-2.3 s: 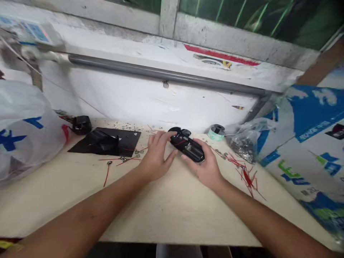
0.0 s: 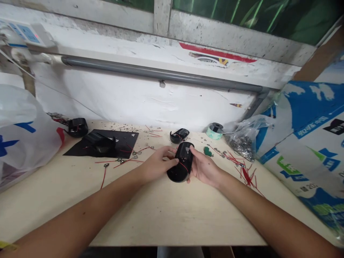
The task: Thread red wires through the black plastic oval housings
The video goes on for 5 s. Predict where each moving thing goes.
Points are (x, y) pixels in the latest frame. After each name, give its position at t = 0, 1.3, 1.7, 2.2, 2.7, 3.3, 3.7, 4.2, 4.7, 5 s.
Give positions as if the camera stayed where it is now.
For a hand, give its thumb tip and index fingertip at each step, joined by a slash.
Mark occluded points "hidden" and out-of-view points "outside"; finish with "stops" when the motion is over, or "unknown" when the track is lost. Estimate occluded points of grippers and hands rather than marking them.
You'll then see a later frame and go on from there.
black oval plastic housing with wire lead: (181, 162) (184, 171) stops
left hand: (180, 159)/(179, 153) (180, 160)/(185, 162) (182, 162)/(183, 166) (182, 162)/(182, 165) (181, 161)/(183, 164) (180, 163)/(183, 166) (183, 163)/(184, 166) (184, 161)/(186, 164) (179, 163)/(185, 166) (176, 164)/(181, 167)
right hand: (188, 146)/(178, 155) (186, 149)/(183, 152) (187, 149)/(184, 153) (185, 150)/(183, 154) (186, 150)/(185, 153) stops

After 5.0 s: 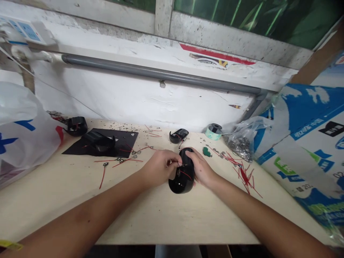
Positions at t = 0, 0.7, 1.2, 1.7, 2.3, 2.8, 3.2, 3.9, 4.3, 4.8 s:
black oval plastic housing with wire lead: (183, 171) (184, 173) (183, 173) (183, 172) (182, 170) (189, 164) (181, 163) (181, 161) (180, 162) (182, 165)
left hand: (176, 163)/(181, 167) (176, 167)/(181, 170) (176, 166)/(183, 170) (177, 166)/(183, 170) (178, 164)/(183, 161) (180, 157)/(180, 156) (182, 158)/(182, 157) (181, 156)/(180, 157) stops
right hand: (186, 151)/(182, 153) (185, 153)/(181, 154) (185, 152)/(181, 153) (185, 152)/(180, 153) (185, 149)/(181, 149) (188, 146)/(182, 149) (183, 151)/(181, 151) (181, 157)/(179, 152) stops

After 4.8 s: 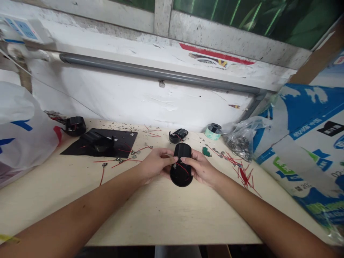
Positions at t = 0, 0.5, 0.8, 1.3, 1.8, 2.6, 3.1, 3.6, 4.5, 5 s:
black oval plastic housing with wire lead: (182, 165) (179, 166) (179, 167) (178, 171) (177, 165) (182, 165) (181, 165) (182, 169) (180, 158) (185, 151)
left hand: (181, 157)/(178, 157) (177, 161)/(178, 164) (175, 162)/(177, 166) (173, 166)/(174, 171) (176, 160)/(176, 156) (181, 159)/(178, 161) (181, 159)/(178, 160) (181, 161)/(178, 161) (174, 153)/(172, 149) (180, 170)/(184, 162)
right hand: (181, 159)/(179, 154) (182, 155)/(181, 155) (182, 156)/(180, 155) (179, 158)/(178, 158) (182, 155)/(180, 152) (181, 160)/(178, 153) (181, 160)/(178, 153) (181, 162)/(178, 155) (182, 153)/(183, 148) (184, 152)/(189, 145)

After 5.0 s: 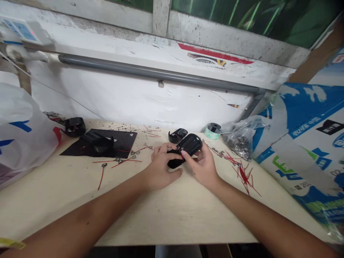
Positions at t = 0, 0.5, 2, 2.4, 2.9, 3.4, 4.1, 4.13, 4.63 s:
left hand: (180, 170)/(184, 162) (177, 151)/(175, 156) (175, 156)/(179, 155) (175, 158)/(178, 159) (175, 154)/(180, 151) (177, 151)/(176, 154) stops
right hand: (184, 152)/(188, 145) (183, 152)/(188, 145) (183, 150)/(182, 147) (182, 150)/(182, 149) (186, 148)/(185, 144) (185, 154)/(184, 147) stops

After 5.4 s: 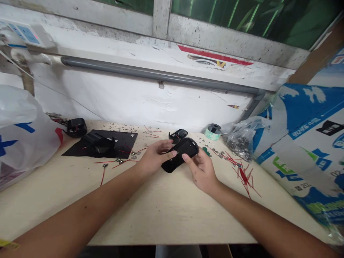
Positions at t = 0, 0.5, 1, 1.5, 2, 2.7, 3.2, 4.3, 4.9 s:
black oval plastic housing with wire lead: (180, 154) (179, 156) (179, 158) (179, 163) (181, 166) stops
left hand: (178, 151)/(175, 144) (178, 155)/(181, 151) unknown
right hand: (184, 155)/(183, 149) (183, 155)/(182, 150) (187, 149)/(185, 150) (184, 151)/(183, 153) (180, 160)/(180, 154) (180, 161)/(179, 154) stops

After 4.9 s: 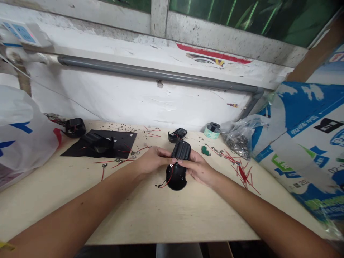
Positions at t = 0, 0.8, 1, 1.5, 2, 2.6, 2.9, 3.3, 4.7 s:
black oval plastic housing with wire lead: (178, 165) (178, 166) (178, 166) (179, 159) (188, 152) (183, 160) (182, 161) (180, 162) (181, 165)
short red wire with metal contact: (145, 147) (145, 147) (145, 147) (145, 147) (147, 147) (149, 148) (153, 149) hidden (182, 151)
left hand: (179, 162)/(177, 163) (177, 163)/(176, 165) (178, 162)/(175, 165) (176, 150)/(176, 159) (161, 139)/(165, 143) (143, 145)/(142, 147) (151, 148)/(154, 147) (159, 145)/(160, 148) (172, 154)/(180, 153)
right hand: (178, 161)/(176, 154) (177, 162)/(175, 154) (177, 162)/(175, 154) (185, 149)/(180, 151) (194, 142)/(193, 146) (190, 144)/(188, 150) (189, 145)/(186, 150) (186, 146)/(186, 155) (188, 145)/(186, 148)

